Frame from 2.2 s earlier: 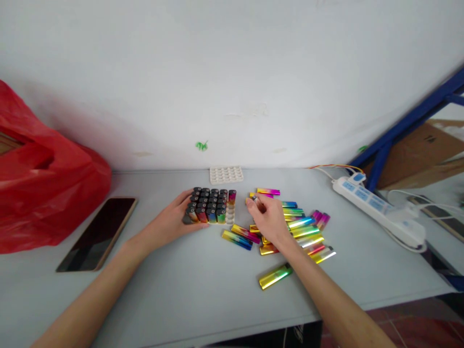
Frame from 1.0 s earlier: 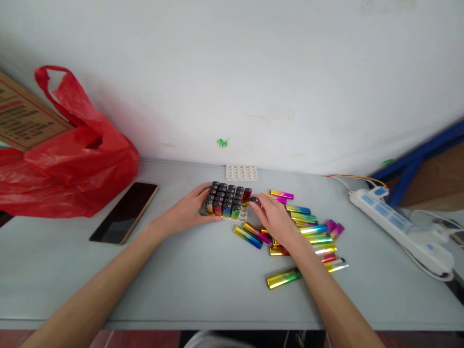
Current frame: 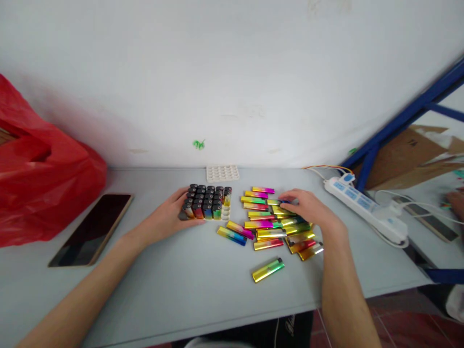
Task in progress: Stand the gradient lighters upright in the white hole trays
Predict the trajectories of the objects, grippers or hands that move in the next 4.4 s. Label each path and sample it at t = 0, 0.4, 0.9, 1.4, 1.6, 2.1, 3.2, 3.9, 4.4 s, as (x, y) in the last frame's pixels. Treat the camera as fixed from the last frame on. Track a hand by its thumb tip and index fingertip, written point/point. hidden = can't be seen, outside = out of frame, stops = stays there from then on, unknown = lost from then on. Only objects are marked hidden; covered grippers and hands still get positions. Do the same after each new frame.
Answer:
blue-gold gradient lighter: (279, 202) (277, 196) (261, 192) (249, 202) (249, 203) (249, 202) (231, 204) (226, 203) (226, 203)
right hand: (280, 203)/(277, 200) (279, 199)/(277, 196) (258, 181)/(257, 190) (243, 186)/(247, 213) (245, 192)/(249, 213) (247, 189)/(251, 212) (232, 205)/(228, 202) (267, 190)/(266, 182) (269, 192)/(267, 190)

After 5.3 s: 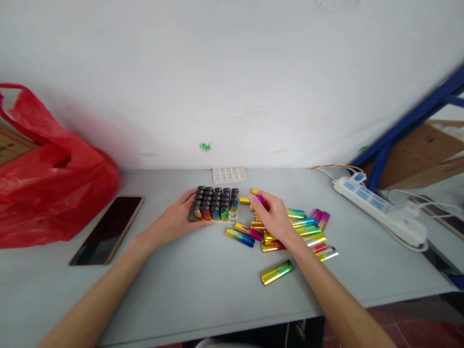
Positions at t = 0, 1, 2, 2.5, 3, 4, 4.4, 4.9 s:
pink-gold gradient lighter: (260, 200) (258, 206) (239, 210) (234, 208) stops
red-gold gradient lighter: hidden hidden hidden hidden hidden (267, 183) (260, 193) (262, 207)
right hand: (247, 196)/(254, 210) (246, 203)/(255, 215) (233, 214)/(240, 216) (274, 187)/(277, 195) (284, 191)/(284, 193) (276, 183)/(274, 180) (257, 189)/(255, 198) (248, 203)/(260, 218)

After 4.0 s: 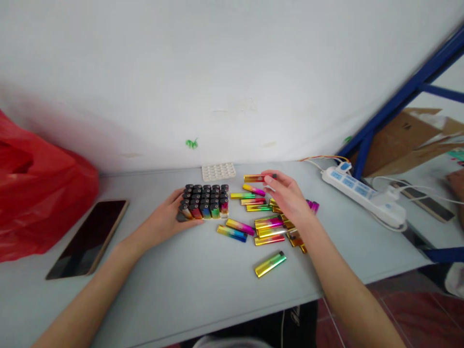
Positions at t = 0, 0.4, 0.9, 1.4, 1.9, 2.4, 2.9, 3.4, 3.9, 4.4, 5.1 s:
white hole tray filled with lighters: (204, 206) (204, 206) (204, 206) (204, 206) (204, 206) (204, 206) (204, 206) (185, 191) (223, 174) (224, 182) (226, 181)
white hole tray: (218, 171) (218, 171) (218, 171) (218, 171) (218, 171) (218, 171) (217, 173) (250, 168) (198, 246) (217, 232) (211, 241)
red-gold gradient lighter: (255, 178) (248, 188) (251, 201) (254, 201) (238, 209) (225, 210) (223, 210) (204, 191) (238, 175) (240, 183) (241, 184)
left hand: (201, 219)/(198, 198) (201, 220)/(198, 197) (202, 220)/(198, 198) (202, 220)/(198, 196) (203, 221)/(199, 198) (203, 222)/(200, 196) (204, 222)/(199, 195) (187, 203)/(180, 189) (220, 186)/(212, 171) (223, 194)/(215, 178) (199, 262)/(196, 226)
right hand: (264, 177)/(263, 174) (246, 184)/(245, 193) (238, 198)/(251, 213) (242, 197)/(246, 207) (233, 205)/(240, 214) (223, 215)/(230, 217) (232, 181)/(230, 177) (260, 175)/(260, 176) (216, 254)/(220, 251) (234, 243)/(230, 244) (240, 235)/(235, 231)

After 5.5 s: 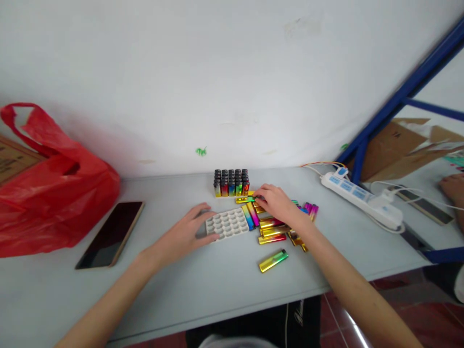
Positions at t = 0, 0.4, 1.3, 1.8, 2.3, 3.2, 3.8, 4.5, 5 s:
white hole tray: (227, 224) (232, 216) stops
green-gold gradient lighter: (246, 199) (249, 199) (246, 194) (249, 202) (249, 204) (219, 207) (214, 200) stops
pink-gold gradient lighter: (257, 192) (257, 192) (257, 192) (257, 192) (257, 192) (257, 192) (261, 187) (267, 179) (245, 195)
left hand: (218, 236)/(218, 217) (223, 226)/(224, 209) (220, 233)/(218, 210) stops
right hand: (257, 200)/(253, 198) (259, 202)/(258, 199) (241, 193)/(243, 203) (240, 202)/(251, 214) (239, 203)/(246, 214) (217, 211)/(217, 209) (246, 195)/(244, 198) (265, 180)/(267, 176) (235, 195)/(241, 206)

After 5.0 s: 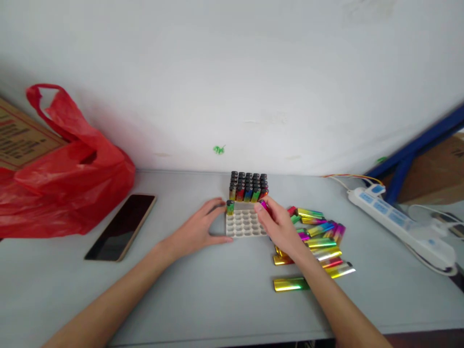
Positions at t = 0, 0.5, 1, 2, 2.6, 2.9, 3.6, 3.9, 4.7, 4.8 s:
pink-gold gradient lighter: (265, 205) (262, 216) (260, 215) (231, 211) stops
green-gold gradient lighter: (291, 284) (291, 284) (291, 284) (291, 284) (290, 282) (296, 274) (272, 193) (268, 206) (268, 212) (267, 212)
right hand: (254, 204)/(258, 215) (251, 209)/(260, 226) (248, 210)/(256, 221) (230, 218)/(237, 218) (305, 295)/(293, 278) (304, 282)/(301, 274) (259, 189)/(266, 202) (254, 201)/(269, 219) (257, 208)/(258, 219) (257, 207)/(257, 218)

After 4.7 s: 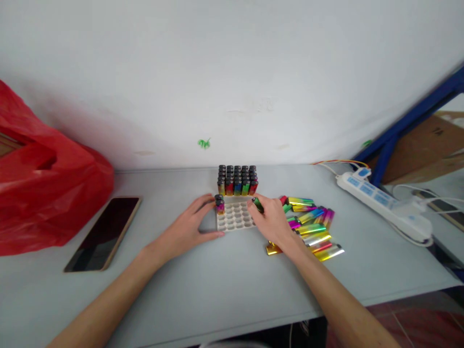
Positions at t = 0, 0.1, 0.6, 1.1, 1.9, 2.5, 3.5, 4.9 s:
green-gold gradient lighter: (258, 205) (258, 205) (242, 210) (223, 209) (221, 213) stops
green-gold gradient lighter: (301, 201) (301, 201) (301, 201) (301, 201) (304, 200) (303, 181) (244, 207) (226, 216)
right hand: (247, 202)/(249, 212) (247, 200)/(248, 211) (235, 204)/(242, 213) (220, 212)/(229, 212) (305, 203)/(302, 198) (300, 184)/(298, 181) (240, 196)/(248, 218) (224, 215)/(226, 213)

